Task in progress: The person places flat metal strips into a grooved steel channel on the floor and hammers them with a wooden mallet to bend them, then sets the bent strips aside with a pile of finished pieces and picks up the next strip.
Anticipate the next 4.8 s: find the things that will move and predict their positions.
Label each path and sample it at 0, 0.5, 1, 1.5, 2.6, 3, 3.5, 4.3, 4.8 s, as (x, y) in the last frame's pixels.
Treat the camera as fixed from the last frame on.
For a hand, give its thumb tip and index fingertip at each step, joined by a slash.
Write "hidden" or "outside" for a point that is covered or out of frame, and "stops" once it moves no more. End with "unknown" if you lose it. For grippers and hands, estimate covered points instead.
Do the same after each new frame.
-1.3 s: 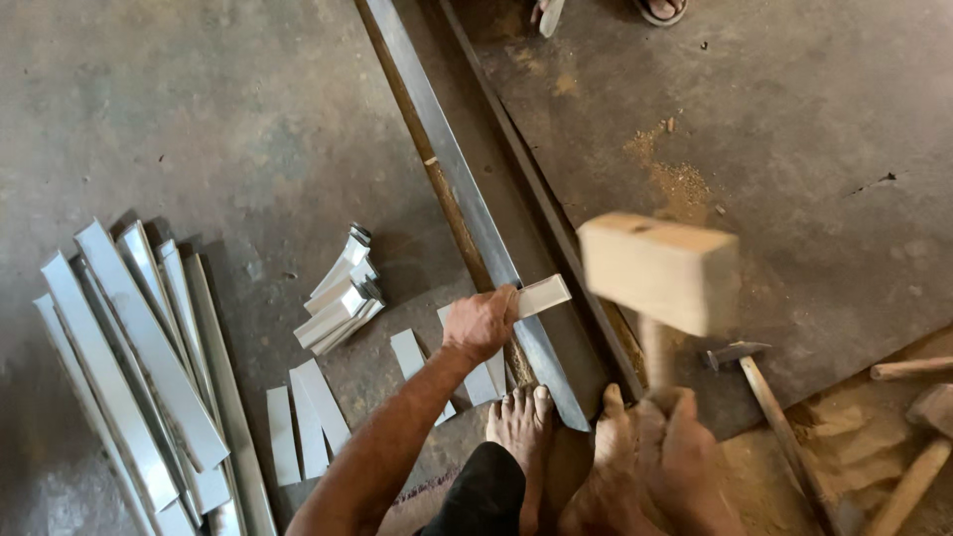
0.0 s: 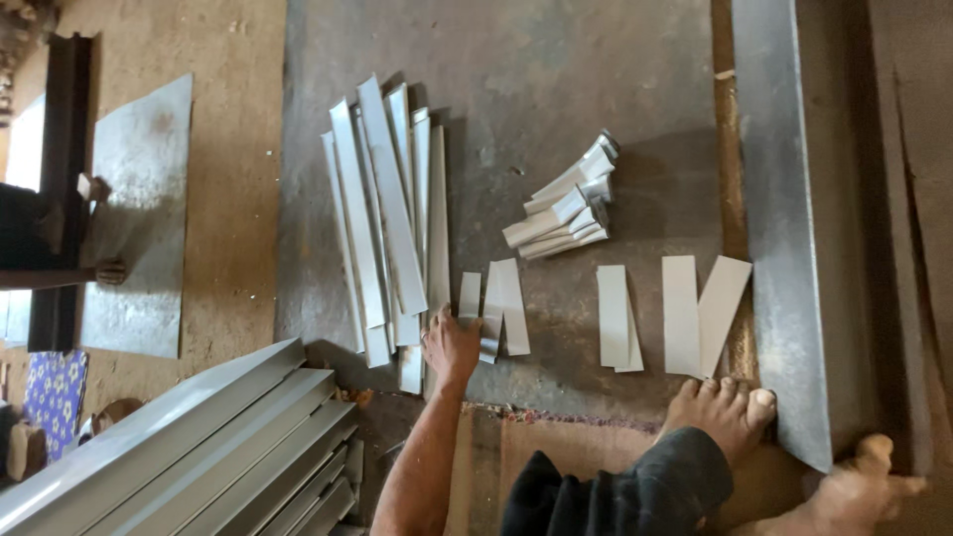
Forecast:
stack of wide flat metal strips: (700, 314) (700, 314) (700, 314) (696, 297) (681, 324) (681, 323) (750, 354) (757, 276) (797, 246)
pair of flat metal strips: (618, 319) (618, 319) (637, 312) (597, 332) (601, 316) (611, 320) (623, 324) stops
short flat metal strip: (469, 308) (495, 306) stops
left hand: (478, 323)/(447, 307) (474, 311)/(470, 294) (650, 321)/(609, 301) (597, 322)/(606, 319) (602, 302)/(612, 303) (648, 235)/(676, 223) (744, 258)/(771, 258) (751, 236)/(742, 272) (790, 206)/(776, 243)
right hand: (870, 434)/(909, 463) (886, 435)/(905, 458) outside (670, 347)/(720, 301) (687, 351)/(678, 333) (676, 386)/(705, 341) (763, 419)/(775, 388) outside outside

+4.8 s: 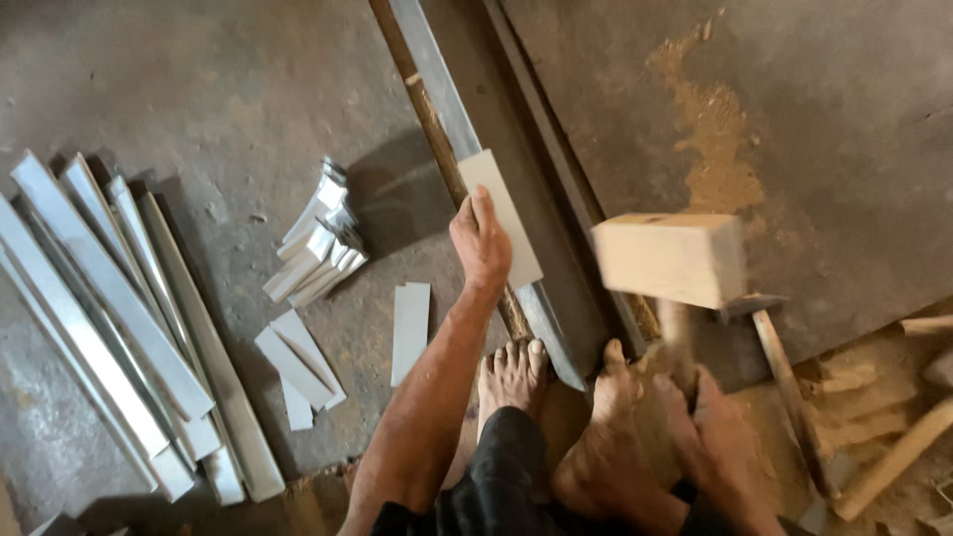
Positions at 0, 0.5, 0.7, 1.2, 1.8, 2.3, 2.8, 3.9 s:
wooden mallet: (672, 280) (632, 244) (607, 258) (732, 168) (701, 77) (621, 139) (606, 227) (701, 288)
stack of wide flat metal strips: (500, 217) (501, 221) (497, 220) (500, 221) (501, 219) (499, 220) (497, 222) (521, 253)
left hand: (481, 187)/(490, 218) (478, 190)/(490, 219) (480, 190)/(490, 218) (477, 186)/(490, 215) (477, 186)/(492, 215) (479, 188)/(494, 210) (478, 186)/(489, 211) (487, 202)/(515, 208)
right hand: (671, 376)/(676, 380) (647, 361)/(652, 358) (632, 350)/(631, 341) (636, 278)/(623, 289) (623, 205)/(609, 228) (620, 255)/(612, 273) (620, 326)/(623, 323) (549, 314)/(557, 309)

